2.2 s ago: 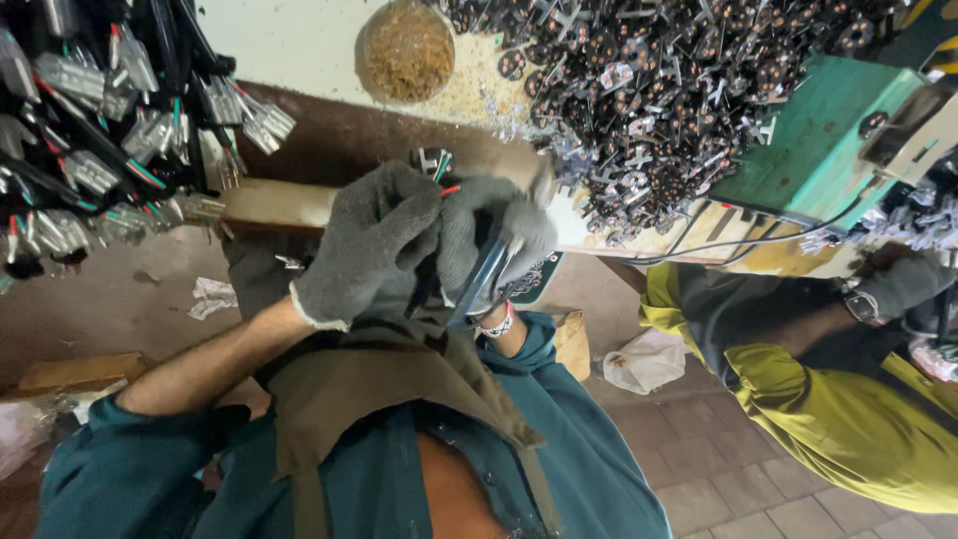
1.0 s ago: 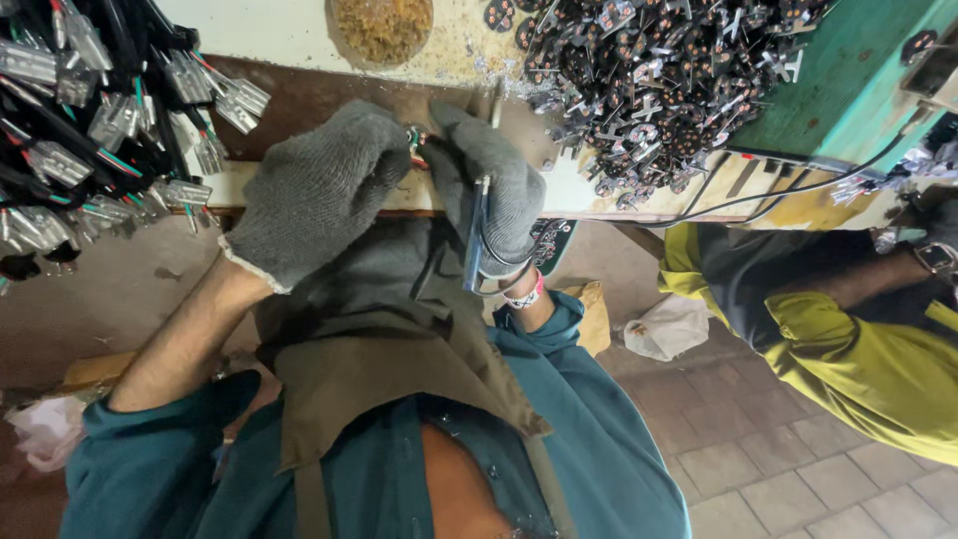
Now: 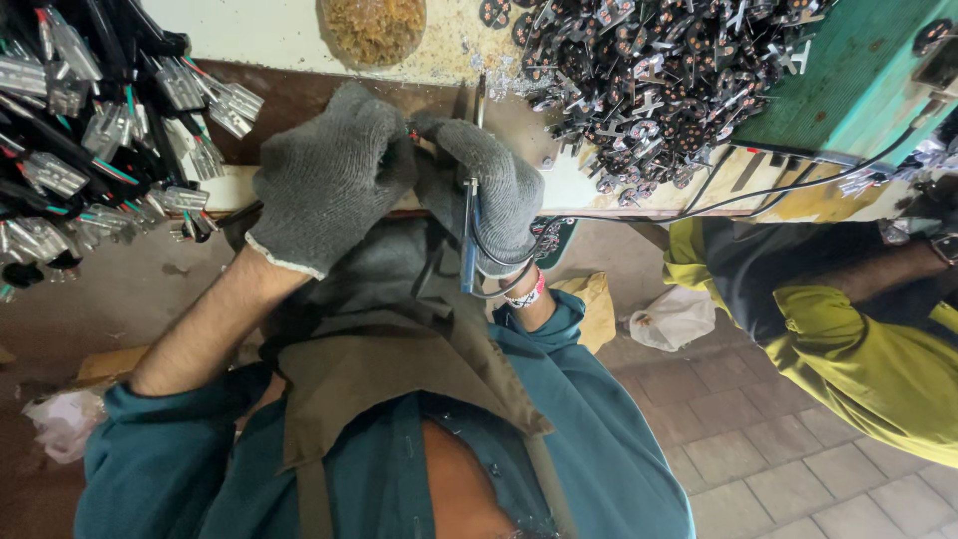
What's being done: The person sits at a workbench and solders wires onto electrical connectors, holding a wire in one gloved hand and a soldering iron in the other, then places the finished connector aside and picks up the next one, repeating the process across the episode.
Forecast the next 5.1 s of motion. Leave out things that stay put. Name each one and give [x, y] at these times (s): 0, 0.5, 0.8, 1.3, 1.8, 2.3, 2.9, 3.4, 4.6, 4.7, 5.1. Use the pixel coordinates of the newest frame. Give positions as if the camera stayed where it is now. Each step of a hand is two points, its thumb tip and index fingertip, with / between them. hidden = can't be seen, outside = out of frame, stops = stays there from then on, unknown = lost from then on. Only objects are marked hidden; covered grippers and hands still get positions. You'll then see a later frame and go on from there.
blue-handled soldering iron: [472, 207] [493, 239] [487, 236] [487, 241] [471, 257] [479, 246] [500, 239] [484, 247] [539, 121] [544, 131] [517, 146]
small round black connector with metal tab: hidden hidden hidden hidden hidden hidden hidden hidden hidden [501, 30] [481, 31]
left hand: [407, 149]/[393, 137] [407, 147]/[392, 140] [409, 160]/[394, 142] [409, 166]/[394, 149] [415, 163]/[392, 158] [409, 156]/[393, 146] [414, 164]/[397, 154] [411, 175]/[398, 157] [408, 163]/[407, 142] [410, 161]/[406, 141] [403, 142]/[403, 132]
right hand: [418, 163]/[444, 134] [450, 218]/[462, 187] [445, 220]/[454, 197] [452, 221]/[462, 202] [457, 230]/[442, 207] [446, 217]/[450, 197] [476, 195]/[470, 194] [450, 206]/[451, 193] [513, 41]/[523, 21] [512, 56]/[527, 41] [504, 85]/[514, 55]

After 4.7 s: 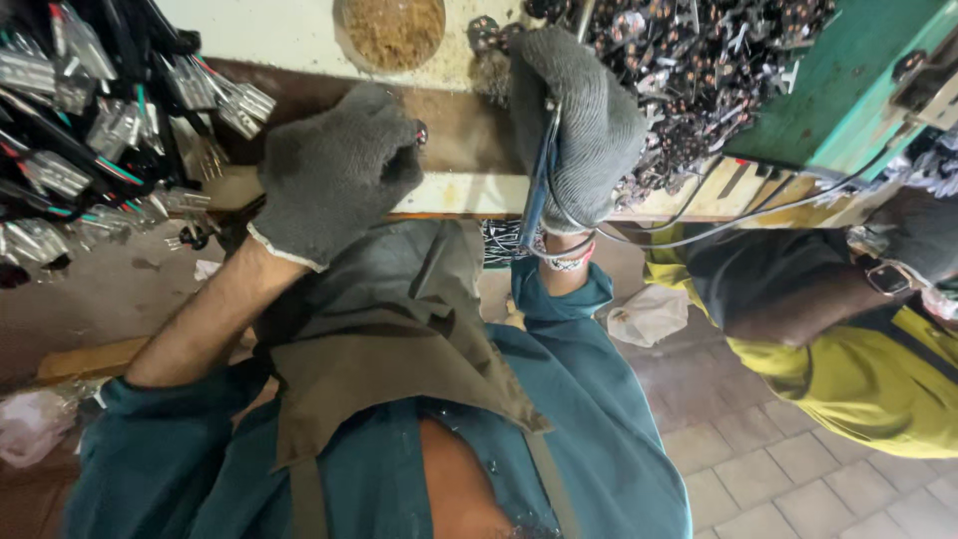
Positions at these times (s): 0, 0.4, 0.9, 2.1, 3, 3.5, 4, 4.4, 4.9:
blue-handled soldering iron: [549, 138] [520, 151] [503, 212] [496, 214] [509, 194] [498, 200] [479, 205] [528, 210] [480, 233]
small round black connector with metal tab: [510, 37] [490, 39] hidden hidden [463, 131] [434, 135] [429, 142] [471, 127] [493, 115]
left hand: [412, 162]/[409, 142] [406, 143]/[407, 134] [408, 162]/[406, 142] [405, 145]/[400, 135] [406, 140]/[399, 132] [416, 152]/[404, 135] [413, 152]/[407, 133] [411, 139]/[400, 132] [409, 161]/[400, 144]
right hand: [519, 63]/[538, 50] [509, 90]/[523, 62] [466, 158]/[491, 143] [469, 169]/[467, 151] [469, 153]/[502, 143] [444, 151]/[470, 137] [451, 161]/[451, 144] [488, 134]/[525, 139] [454, 166]/[464, 151]

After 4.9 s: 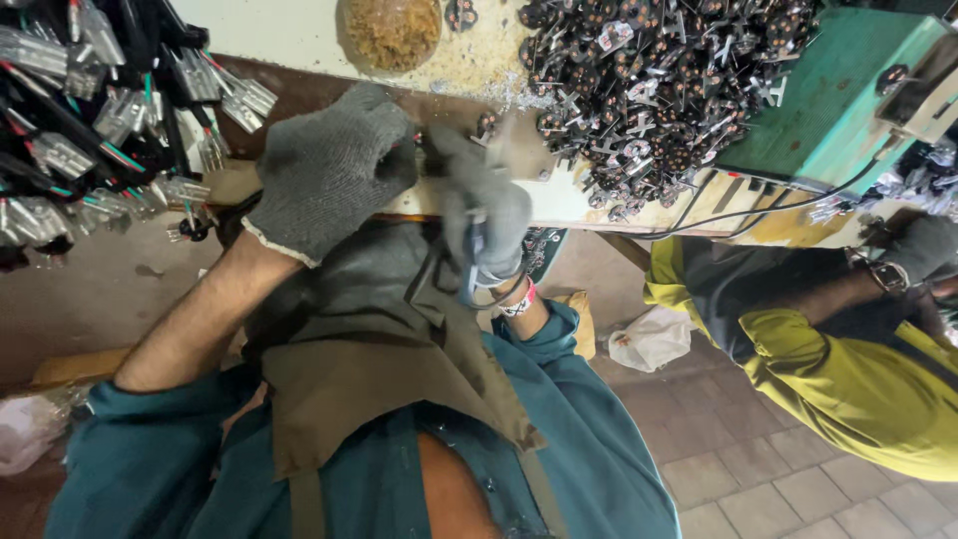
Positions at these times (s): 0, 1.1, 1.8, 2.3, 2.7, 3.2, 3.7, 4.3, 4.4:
blue-handled soldering iron: [476, 240] [508, 234] [524, 226] [536, 281] [504, 221] [508, 235] [521, 231] [519, 218] [508, 215]
black cable with red and green wires: hidden hidden hidden [406, 177] [421, 185] [423, 194] [434, 204] [346, 66] [340, 48]
left hand: [407, 167]/[399, 150] outside [312, 272]/[300, 248] [392, 204]/[383, 190] [408, 211]/[401, 187] [408, 213]/[406, 190] [425, 220]/[420, 201] [360, 86]/[343, 85] [342, 83]/[328, 68]
right hand: [452, 174]/[462, 159] [493, 183]/[508, 172] [515, 193]/[528, 166] [509, 189]/[509, 190] [440, 189]/[500, 167] [441, 197]/[497, 178] [453, 205]/[509, 173] [474, 170]/[521, 156] [470, 163]/[510, 151]

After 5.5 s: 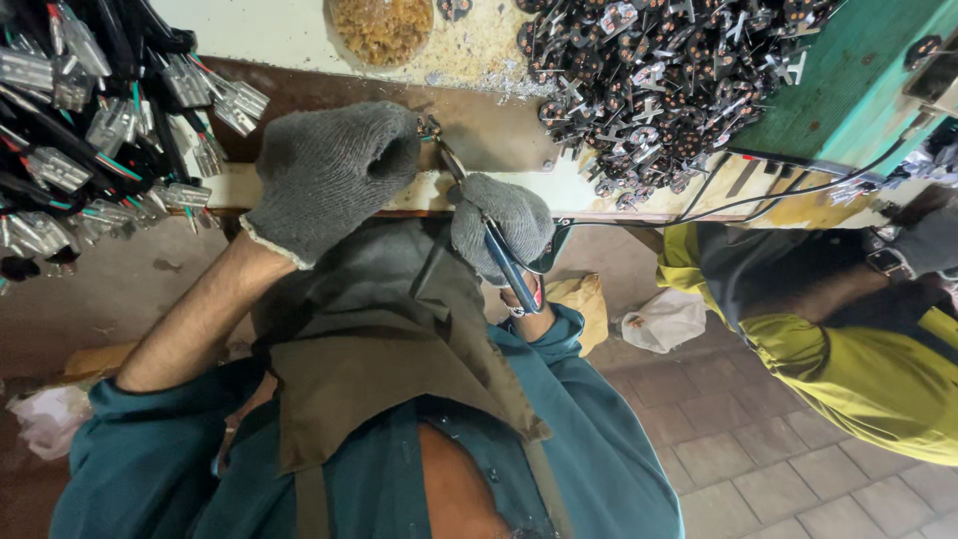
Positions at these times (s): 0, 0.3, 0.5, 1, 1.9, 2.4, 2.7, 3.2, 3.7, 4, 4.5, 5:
blue-handled soldering iron: [494, 240] [483, 248] [479, 252] [486, 241] [476, 241] [569, 211] [521, 233] [455, 232] [509, 201] [518, 199] [525, 199] [504, 221]
black cable with red and green wires: [413, 132] [416, 134] [424, 134] [425, 131] [424, 132] [420, 124] [425, 128] [413, 127] [407, 156] [422, 162] [444, 157] [335, 13]
small round black connector with metal tab: [428, 129] [428, 129] [428, 129] [428, 129] [428, 129] [429, 122] [430, 126] [430, 113] [409, 103] [430, 131] [443, 135] [430, 141]
left hand: [406, 152]/[405, 138] [415, 157]/[408, 140] [421, 158]/[419, 139] [419, 153]/[418, 129] [418, 158]/[422, 127] [417, 143]/[417, 119] [421, 146]/[412, 142] [423, 144]/[407, 124] [411, 171]/[404, 151] [420, 177]/[414, 161] [434, 170]/[437, 162] [310, 41]/[313, 39]
right hand: [464, 207]/[471, 187] [451, 207]/[459, 199] [445, 215]/[455, 201] [448, 210]/[458, 190] [445, 196]/[453, 184] [516, 192]/[519, 161] [477, 202]/[482, 174] [418, 192]/[425, 177] [462, 169]/[494, 147] [446, 173]/[510, 136] [467, 172]/[511, 153] [458, 177]/[483, 165]

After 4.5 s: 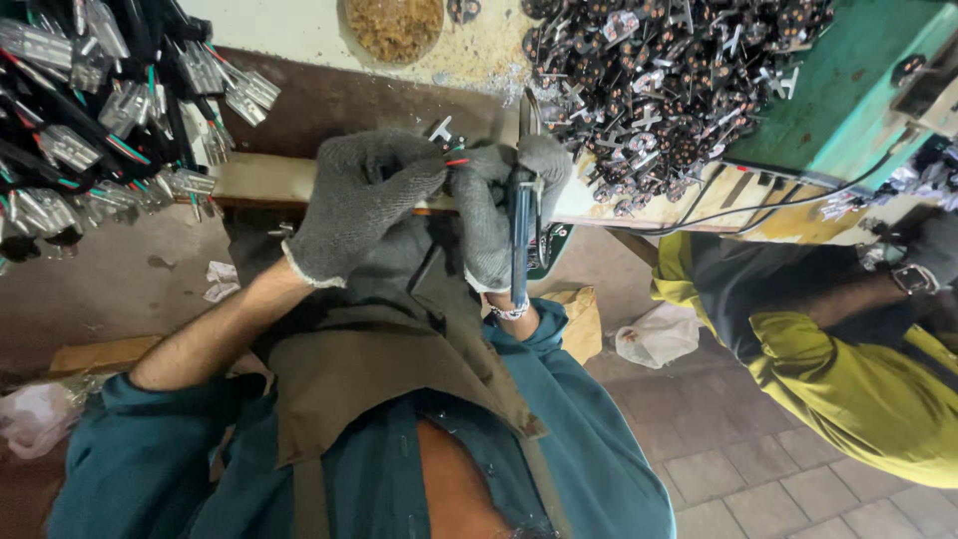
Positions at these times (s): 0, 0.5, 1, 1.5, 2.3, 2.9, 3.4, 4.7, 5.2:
blue-handled soldering iron: [524, 202] [502, 223] [474, 217] [479, 204] [476, 193] [507, 241] [486, 240] [477, 245] [468, 242]
black cable with red and green wires: [446, 159] [347, 11] [409, 186] [423, 166] [418, 134] [419, 133] [419, 140] stops
small round black connector with metal tab: [446, 136] [433, 141] [420, 146] [423, 141] [427, 132] stops
left hand: [436, 170]/[439, 163] [321, 38]/[324, 35] [411, 200]/[401, 182] [413, 175]/[406, 151] [411, 154]/[405, 135] [408, 139]/[398, 139] [415, 159]/[407, 142] [425, 158]/[411, 138] [418, 157]/[411, 135]
right hand: [467, 174]/[512, 157] [458, 179]/[484, 168] [436, 177]/[443, 154] [433, 170]/[462, 149] [420, 161]/[458, 133] [470, 199]/[484, 153] [451, 209]/[462, 196] [450, 205]/[456, 207] [434, 216]/[441, 199]

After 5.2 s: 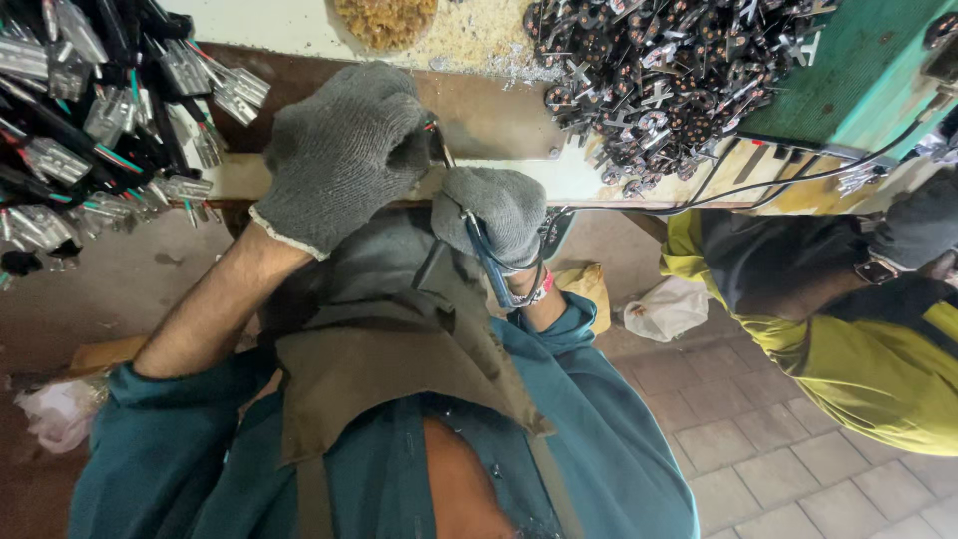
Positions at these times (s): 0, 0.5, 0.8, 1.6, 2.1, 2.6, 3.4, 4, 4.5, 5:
blue-handled soldering iron: [473, 231] [553, 254] [511, 227] [434, 197] [521, 209] [469, 201] [550, 209] [556, 198] [539, 209] [536, 204]
black cable with red and green wires: [424, 127] [404, 122] [402, 122] [362, 118] [417, 132] [426, 131] hidden hidden hidden hidden
small round black connector with metal tab: [430, 123] [427, 115] [424, 116] [389, 109] [433, 123] [437, 125] hidden hidden hidden hidden
left hand: [417, 145]/[409, 123] [415, 128]/[404, 119] [414, 131]/[406, 119] [386, 121]/[375, 104] [423, 126]/[413, 121] [427, 146]/[418, 122] [658, 246]/[673, 215] [669, 306]/[694, 273] outside outside
right hand: [437, 205]/[444, 189] [512, 178]/[521, 148] [493, 156]/[505, 146] [444, 163]/[433, 122] [504, 160]/[509, 143] [449, 166]/[459, 142] [519, 168]/[522, 152] [514, 162]/[523, 149] [524, 156]/[537, 142] [522, 154]/[534, 139]

